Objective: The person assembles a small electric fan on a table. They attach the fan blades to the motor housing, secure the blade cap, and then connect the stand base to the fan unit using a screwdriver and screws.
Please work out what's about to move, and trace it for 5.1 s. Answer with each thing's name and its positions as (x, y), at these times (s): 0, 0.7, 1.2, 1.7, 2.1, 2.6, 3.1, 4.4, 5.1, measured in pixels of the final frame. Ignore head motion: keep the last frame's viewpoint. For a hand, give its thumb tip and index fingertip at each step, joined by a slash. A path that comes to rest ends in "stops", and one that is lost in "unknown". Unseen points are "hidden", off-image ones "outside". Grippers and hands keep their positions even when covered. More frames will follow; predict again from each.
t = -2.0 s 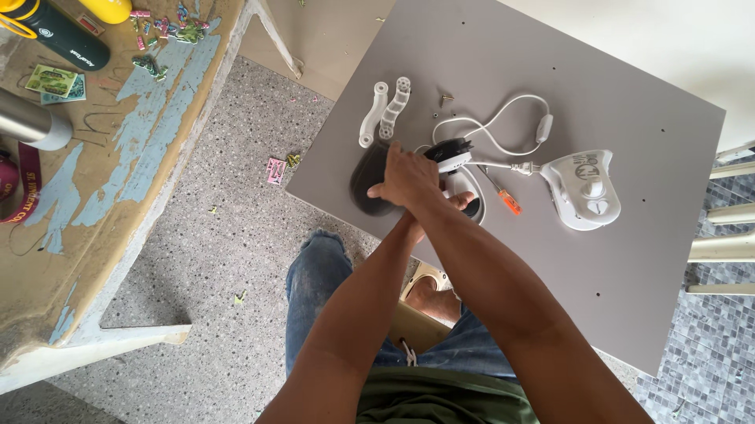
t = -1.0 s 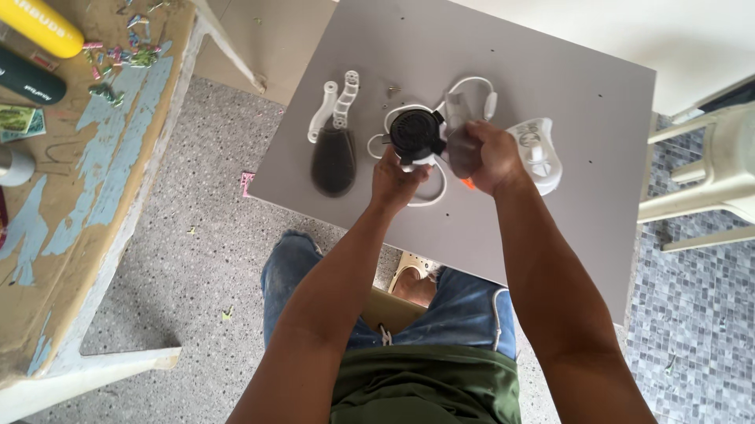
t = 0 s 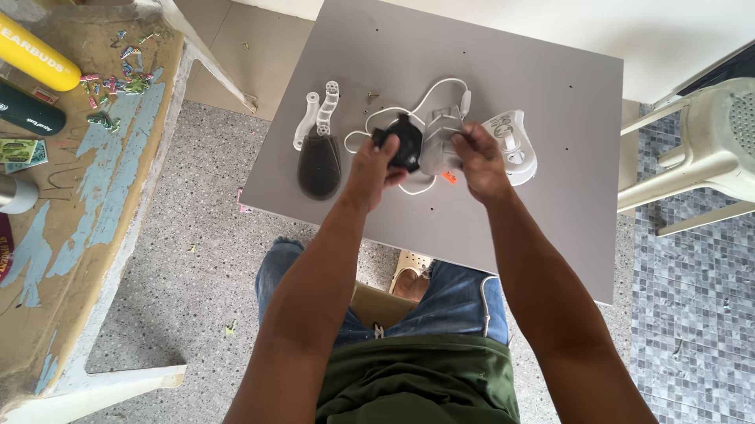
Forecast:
black and white fan motor housing: (400, 143) (402, 118) (404, 121) (403, 126) (401, 131) (415, 137) (363, 107) (371, 112) (389, 124)
translucent gray fan blade: (440, 144) (444, 167) (442, 171) (440, 176) (423, 193) (406, 201) (356, 179) (361, 176) (371, 189)
translucent gray fan blade: (319, 166) (319, 166) (319, 166) (319, 166) (319, 166) (319, 166) hidden (419, 175) (436, 165)
left hand: (395, 138)/(393, 141) (394, 110)/(393, 117) (398, 113)/(394, 119) (398, 121)/(395, 123) (401, 131)/(389, 121) (407, 146)/(400, 133) (359, 114)/(351, 98) (368, 122)/(354, 103) (386, 130)/(377, 116)
right hand: (455, 136)/(452, 136) (457, 156)/(452, 150) (455, 158)/(450, 151) (449, 160)/(445, 156) (426, 169)/(428, 162) (426, 136)/(428, 128) (401, 153)/(395, 148) (428, 186)/(438, 175) (448, 159)/(445, 152)

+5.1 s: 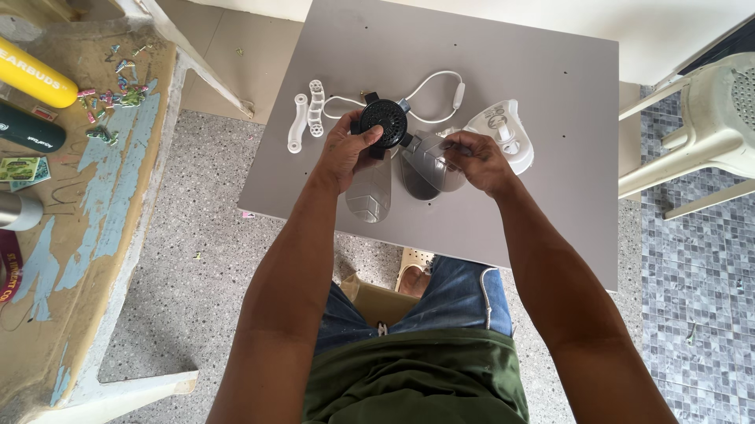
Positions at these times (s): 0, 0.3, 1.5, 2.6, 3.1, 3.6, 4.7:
black and white fan motor housing: (383, 124) (382, 123) (380, 119) (390, 135) (406, 101) (368, 121) (376, 128)
translucent gray fan blade: (369, 190) (367, 190) (368, 188) (352, 192) (338, 119) (302, 138) (306, 137)
translucent gray fan blade: (434, 161) (432, 161) (429, 159) (422, 192) (398, 181) (360, 190) (358, 198)
translucent gray fan blade: (418, 180) (418, 180) (418, 180) (418, 180) (418, 180) (418, 180) (429, 163)
left hand: (381, 129)/(372, 116) (380, 128)/(370, 116) (379, 124)/(367, 114) (387, 140)/(380, 125) (409, 131)/(383, 131) (368, 127)/(367, 131) (374, 132)/(373, 136)
right hand: (445, 155)/(442, 148) (445, 152)/(440, 144) (447, 151)/(443, 142) (413, 167)/(411, 169) (406, 140)/(402, 143) (424, 179)/(449, 157) (451, 154)/(446, 151)

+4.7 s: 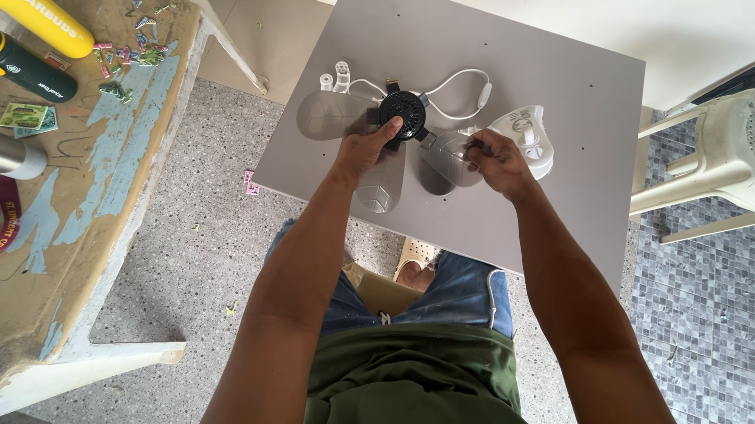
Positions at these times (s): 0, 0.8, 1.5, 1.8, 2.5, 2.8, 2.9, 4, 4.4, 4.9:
black and white fan motor housing: (401, 115) (404, 118) (450, 82) (417, 96) (396, 116) (397, 118) (395, 117) (400, 113) (395, 115) (421, 109)
translucent gray fan blade: (330, 115) (334, 119) (417, 23) (379, 32) (373, 48) (371, 51) (370, 52) (374, 46) (373, 49) (451, 40)
translucent gray fan blade: (379, 183) (384, 185) (383, 97) (345, 116) (325, 117) (326, 120) (324, 121) (329, 117) (325, 113) (374, 64)
translucent gray fan blade: (451, 157) (447, 157) (435, 154) (407, 174) (377, 182) (377, 183) (375, 184) (382, 181) (373, 179) (355, 150)
translucent gray fan blade: (434, 175) (434, 175) (434, 175) (434, 175) (434, 175) (448, 159) (449, 158) (450, 150) (441, 154) (428, 172)
left hand: (401, 119)/(396, 123) (403, 123)/(400, 129) (417, 125)/(404, 139) (418, 105)/(411, 115) (392, 124)/(388, 123) (391, 125)/(389, 127) (391, 126)/(389, 128) (396, 120)/(396, 128) (393, 125)/(389, 123) (399, 113)/(374, 124)
right hand: (470, 151)/(465, 148) (464, 152)/(457, 150) (440, 132)/(436, 129) (417, 147)/(412, 145) (449, 176)/(462, 164) (462, 171)/(468, 166) (465, 166)/(468, 162) (466, 144)/(462, 140) (453, 154)/(450, 147) (432, 142)/(428, 141)

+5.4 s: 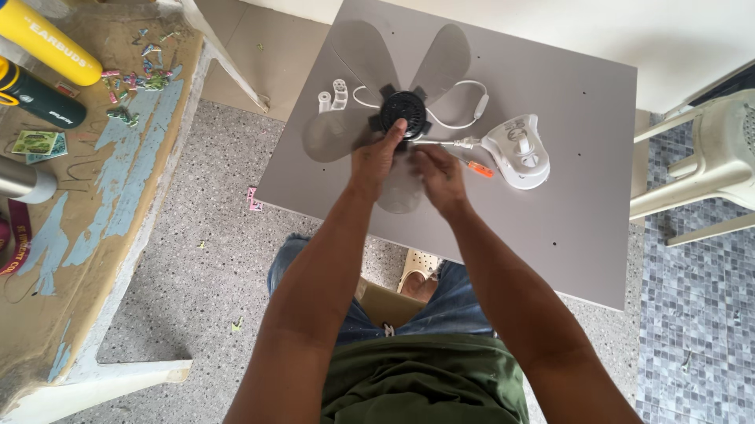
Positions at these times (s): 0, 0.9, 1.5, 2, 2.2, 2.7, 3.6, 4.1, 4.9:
black and white fan motor housing: (403, 115) (387, 125) (392, 127) (399, 134) (408, 120) (391, 114) (395, 133) (405, 136) (405, 139)
translucent gray fan blade: (444, 61) (437, 87) (442, 87) (450, 105) (470, 85) (420, 65) (360, 181) hidden hidden
translucent gray fan blade: (366, 55) (366, 60) (368, 63) (386, 69) (398, 52) (353, 54) (342, 131) (348, 140) (344, 140)
translucent gray fan blade: (336, 133) (317, 125) (322, 128) (332, 124) (350, 112) (365, 108) (391, 100) stops
translucent gray fan blade: (400, 184) (367, 189) (372, 191) (373, 196) (389, 180) (411, 162) (448, 131) (448, 128) (450, 137)
translucent gray fan blade: hidden (438, 164) (433, 165) (434, 178) (444, 162) (423, 146) (429, 171) (431, 181) (432, 195)
left hand: (401, 123)/(400, 127) (387, 131)/(382, 135) (390, 134)/(386, 137) (398, 140)/(391, 142) (409, 130)/(386, 141) (412, 117)/(411, 125) (409, 154)/(415, 173) (402, 161)/(395, 147) (414, 167)/(393, 128)
right hand: (418, 157)/(415, 152) (454, 164)/(452, 159) (448, 162)/(447, 160) (440, 173)/(438, 168) (448, 157)/(447, 152) (435, 147)/(428, 140) (415, 207)/(411, 176) (425, 205)/(426, 182) (423, 195)/(439, 174)

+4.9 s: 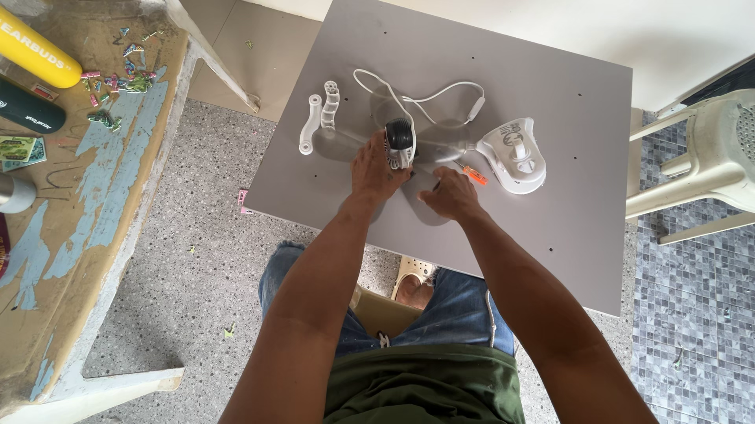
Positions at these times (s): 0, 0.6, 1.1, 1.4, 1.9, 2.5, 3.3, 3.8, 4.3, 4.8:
black and white fan motor housing: (400, 144) (421, 90) (462, 54) (466, 52) (447, 77) (420, 97) stops
translucent gray fan blade: hidden hidden (404, 72) (407, 73) (392, 102) (370, 125) stops
translucent gray fan blade: (337, 145) (370, 62) (424, 15) (430, 15) (413, 51) (379, 72) stops
translucent gray fan blade: (387, 106) (440, 42) (484, 20) (490, 16) (477, 42) (443, 63) stops
translucent gray fan blade: (445, 141) (481, 101) (502, 80) (507, 75) (498, 89) (469, 115) stops
translucent gray fan blade: (427, 200) (430, 160) (447, 114) (451, 111) (439, 132) (425, 150) stops
smooth white curved bracket arm: (309, 125) (309, 125) (309, 125) (309, 125) (309, 125) (309, 125) (313, 108) (312, 138) (343, 170) (357, 174)
ribbed white curved bracket arm: (330, 106) (330, 106) (330, 106) (330, 106) (330, 106) (330, 106) (331, 97) (331, 125) (363, 159) (369, 155)
left hand: (409, 171)/(387, 132) (388, 110)/(379, 87) (375, 123)/(370, 110) (397, 118)/(396, 97) (408, 158)/(402, 133) (384, 180)/(390, 158) (339, 150)/(330, 110) (333, 165)/(329, 147) (366, 199)/(363, 177) (373, 202)/(369, 169)
right hand: (418, 199)/(434, 178) (429, 133)/(427, 129) (459, 104)/(459, 104) (463, 105)/(463, 105) (445, 122)/(445, 123) (439, 143)/(449, 131) (380, 177)/(371, 154) (386, 192)/(381, 175) (398, 205)/(390, 193) (376, 171)/(380, 173)

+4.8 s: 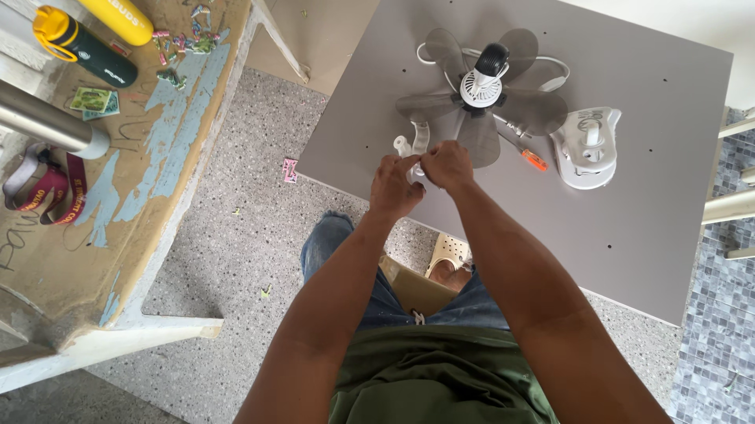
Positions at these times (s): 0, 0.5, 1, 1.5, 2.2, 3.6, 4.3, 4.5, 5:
smooth white curved bracket arm: (408, 157) (417, 163) (415, 159) (418, 162) (447, 135) (448, 141) (458, 146) stops
ribbed white curved bracket arm: (420, 139) (432, 144) (450, 138) (463, 149) (458, 135) (470, 148) stops
left hand: (417, 187)/(417, 153) (422, 194)/(416, 155) (420, 187)/(409, 155) (427, 182)/(427, 167) (471, 146)/(463, 152) (453, 144)/(455, 144) (468, 148)/(468, 141) stops
right hand: (424, 156)/(427, 159) (433, 158)/(438, 158) (457, 153)/(462, 141) (465, 166)/(460, 161) (462, 173)/(468, 166) (465, 171)/(463, 154) (462, 169)/(464, 147) (463, 169)/(463, 147) (460, 170)/(458, 143)

